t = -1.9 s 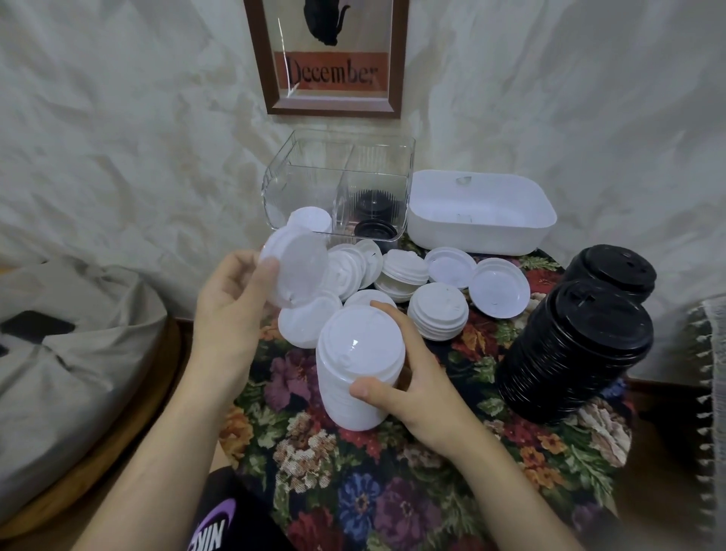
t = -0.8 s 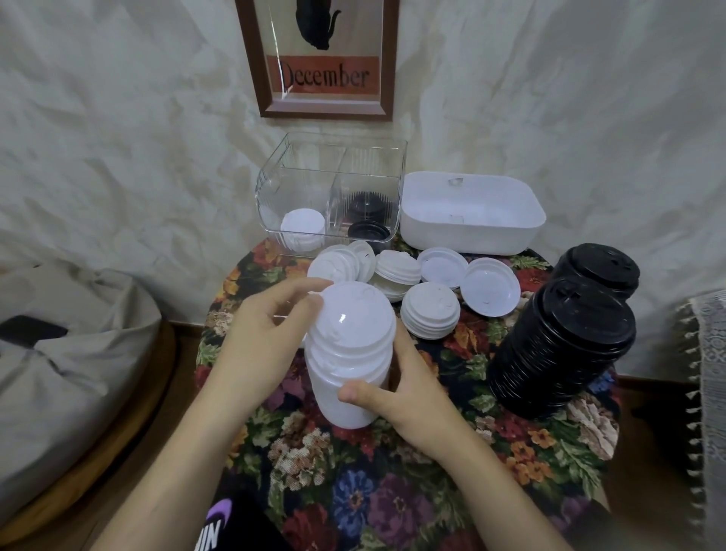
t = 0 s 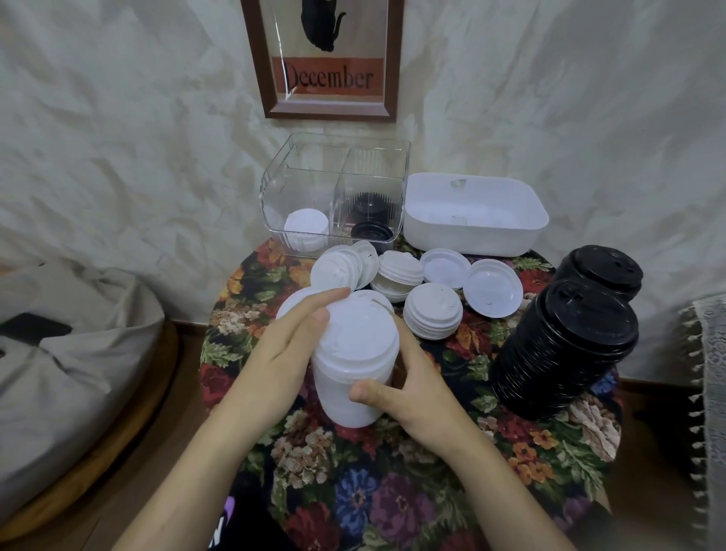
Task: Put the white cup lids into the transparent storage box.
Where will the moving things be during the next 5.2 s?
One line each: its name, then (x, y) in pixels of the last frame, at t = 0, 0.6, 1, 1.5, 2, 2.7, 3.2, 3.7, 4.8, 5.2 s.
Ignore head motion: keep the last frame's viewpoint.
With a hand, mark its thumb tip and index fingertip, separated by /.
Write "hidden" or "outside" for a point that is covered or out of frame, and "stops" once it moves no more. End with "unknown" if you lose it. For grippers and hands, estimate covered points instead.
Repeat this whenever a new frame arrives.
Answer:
tall stack of white cup lids: (354, 364) (355, 365) (359, 370) (402, 382) (401, 380) (403, 378) stops
white cup lid: (356, 332) (356, 334) (360, 340) (405, 356) (405, 359) (408, 359) stops
white cup lid: (493, 287) (493, 287) (493, 287) (493, 287) (493, 287) (473, 285) (464, 283) (457, 290) (412, 253) (408, 287)
left hand: (327, 311)/(353, 292) (332, 320)/(354, 294) (337, 339)/(354, 309) (385, 353)/(394, 325) (461, 271)/(470, 255) (468, 286)/(452, 269) (450, 265)/(442, 259) (445, 272)/(441, 263) (397, 236)/(400, 235) (390, 275)/(400, 265)
right hand: (345, 393)/(361, 306) (352, 368)/(367, 306) (354, 396)/(375, 306) (393, 409)/(413, 325) (391, 404)/(415, 326) (396, 405)/(420, 324) (396, 402)/(421, 322) (396, 403)/(423, 322) (399, 405)/(421, 327) (401, 398)/(420, 322)

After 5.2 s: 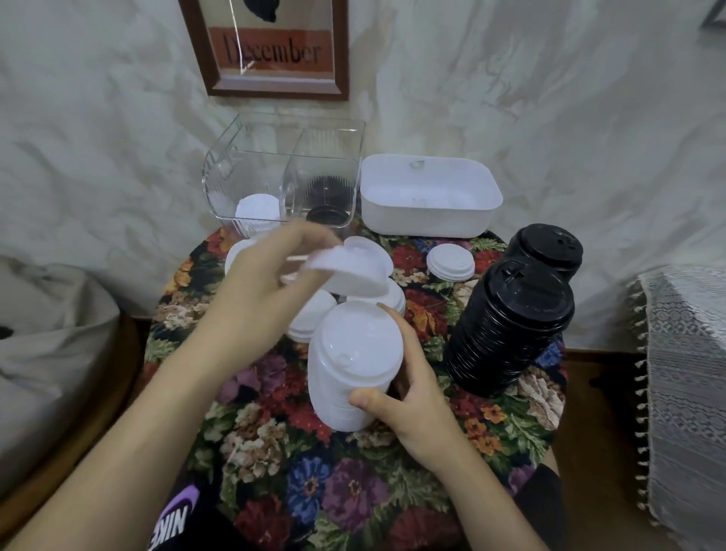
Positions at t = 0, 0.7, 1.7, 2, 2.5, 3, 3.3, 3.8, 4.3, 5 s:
white cup lid: (347, 272) (349, 335) (346, 340) (349, 337) (351, 335) (352, 338) (358, 355) hidden hidden hidden
white cup lid: (371, 253) (371, 253) (371, 253) (371, 253) (371, 257) (340, 217) (329, 308) (352, 328) (350, 332) (349, 337)
left hand: (332, 260)/(340, 249) (362, 363)/(355, 293) (338, 357)/(339, 292) (333, 360)/(348, 296) (341, 267)/(362, 249) (326, 231)/(324, 238) (298, 278)/(313, 258) (319, 315)/(333, 289) (364, 372)/(359, 295) (349, 369)/(347, 293)
right hand: (344, 386)/(368, 307) (343, 391)/(360, 304) (337, 376)/(356, 298) (338, 383)/(357, 292) (340, 377)/(353, 300) (340, 378)/(355, 302) (335, 375)/(354, 298) (333, 386)/(356, 300) (338, 396)/(370, 283) (344, 355)/(357, 290)

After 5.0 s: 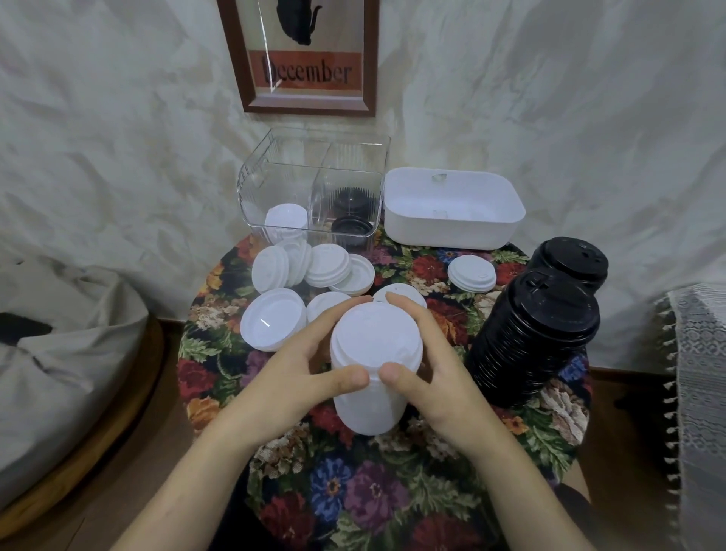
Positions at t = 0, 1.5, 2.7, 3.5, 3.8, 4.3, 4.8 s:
white cup lid: (273, 318) (327, 279) (381, 320) (379, 327) (377, 331) (380, 339) (378, 339)
left hand: (377, 370)/(374, 298) (296, 277)/(300, 276) (359, 320)/(369, 288) (372, 366)/(367, 286) (379, 372)/(366, 292) (383, 389)/(370, 299) (376, 373)/(365, 295)
right hand: (373, 357)/(383, 296) (371, 381)/(383, 306) (367, 376)/(382, 304) (366, 389)/(383, 304) (375, 392)/(397, 292) (378, 365)/(386, 294) (363, 375)/(381, 299)

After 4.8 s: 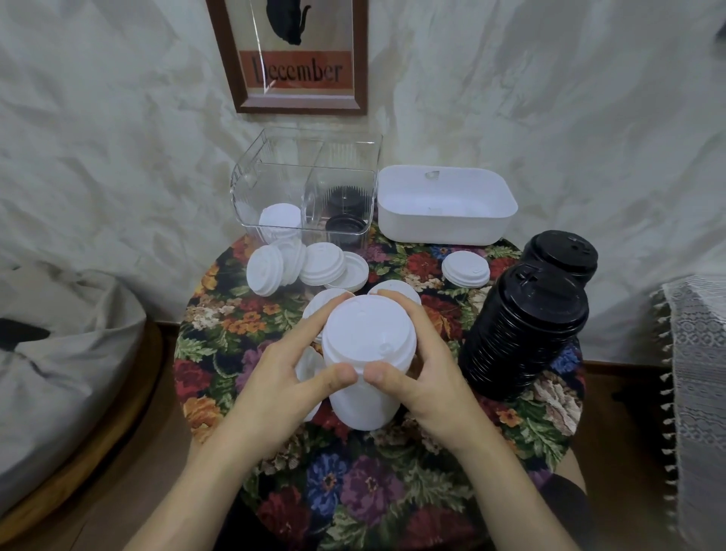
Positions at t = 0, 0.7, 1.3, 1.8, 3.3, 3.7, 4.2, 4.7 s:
white cup lid: (309, 369) (296, 352) (334, 288) (370, 324) stops
left hand: (367, 366)/(356, 290) (320, 393)/(293, 298) (351, 306)/(322, 256) (374, 363)/(365, 284) (354, 347)/(371, 284) (354, 341)/(362, 283) (346, 345)/(347, 285) (355, 349)/(352, 290)
right hand: (355, 368)/(372, 294) (360, 370)/(374, 298) (359, 370)/(373, 294) (352, 374)/(375, 294) (357, 380)/(378, 288) (362, 361)/(376, 294) (374, 362)/(375, 294) (383, 343)/(375, 296)

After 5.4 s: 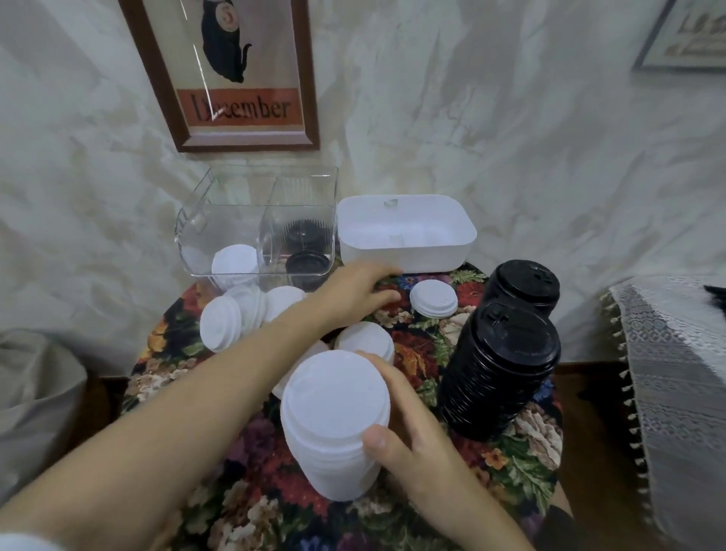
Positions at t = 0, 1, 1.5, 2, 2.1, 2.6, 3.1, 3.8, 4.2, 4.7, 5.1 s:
tall stack of white cup lids: (336, 426) (334, 430) (333, 431) (333, 433) (334, 431) (331, 433) (325, 442) (330, 443) (329, 444) (339, 443) (336, 440)
white cup lid: (336, 398) (334, 400) (333, 402) (333, 405) (332, 404) (330, 405) (324, 413) (329, 412) (327, 409) (337, 407) (334, 397)
small stack of white lids: (433, 299) (294, 330) (332, 332) (367, 335) (358, 328) (285, 308) (213, 371) (192, 391) (184, 398) (173, 409) (173, 409)
short stack of white lids: (366, 342) (366, 342) (366, 342) (371, 348) (361, 342) (289, 323) (218, 384) (200, 401) (194, 407) (186, 416) (186, 416)
left hand: (399, 292)/(402, 270) (306, 356)/(299, 298) unknown
right hand: (357, 425)/(349, 352) (370, 436)/(351, 351) unknown

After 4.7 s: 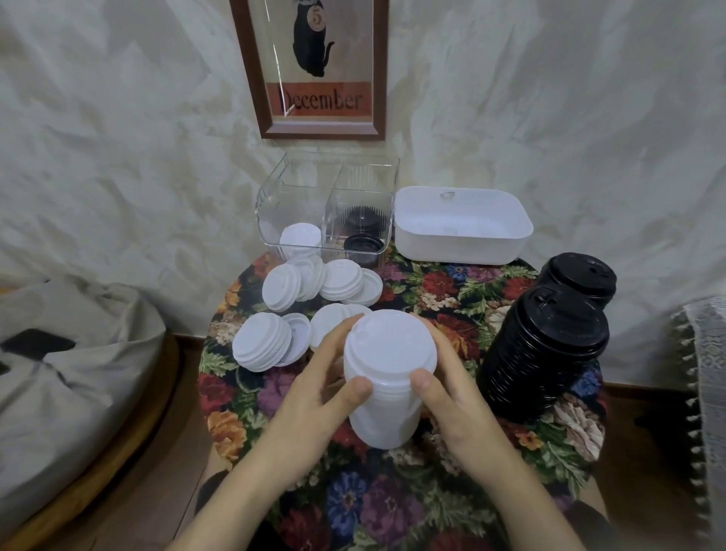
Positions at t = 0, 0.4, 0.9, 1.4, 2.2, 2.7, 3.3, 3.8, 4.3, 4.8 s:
tall stack of white cup lids: (388, 379) (385, 378) (384, 377) (393, 374) (413, 313) (428, 274) (429, 268) stops
white cup lid: (390, 347) (388, 338) (385, 336) (396, 334) (419, 273) (436, 237) stops
short stack of white lids: (267, 345) (267, 345) (267, 345) (267, 345) (267, 345) (267, 345) (267, 345) (267, 345) (267, 345) (283, 317)
small white cup lid: (296, 337) (296, 337) (296, 337) (296, 337) (296, 337) (296, 337) (296, 337) (296, 337) (297, 347) (311, 354)
left hand: (378, 373)/(370, 316) (378, 369)/(379, 313) (367, 358)/(371, 318) (384, 360)/(379, 326) (407, 296)/(405, 289) (427, 253)/(424, 261) (425, 263)/(418, 249) (368, 302)/(374, 274) (289, 370)/(296, 361) (303, 358)/(299, 326)
right hand: (408, 368)/(402, 315) (405, 365)/(399, 313) (409, 372)/(399, 336) (435, 356)/(409, 330) (453, 293)/(433, 278) (457, 249)/(448, 248) (439, 273)/(463, 262) (384, 347)/(393, 304) (354, 363)/(348, 322) (343, 354)/(343, 318)

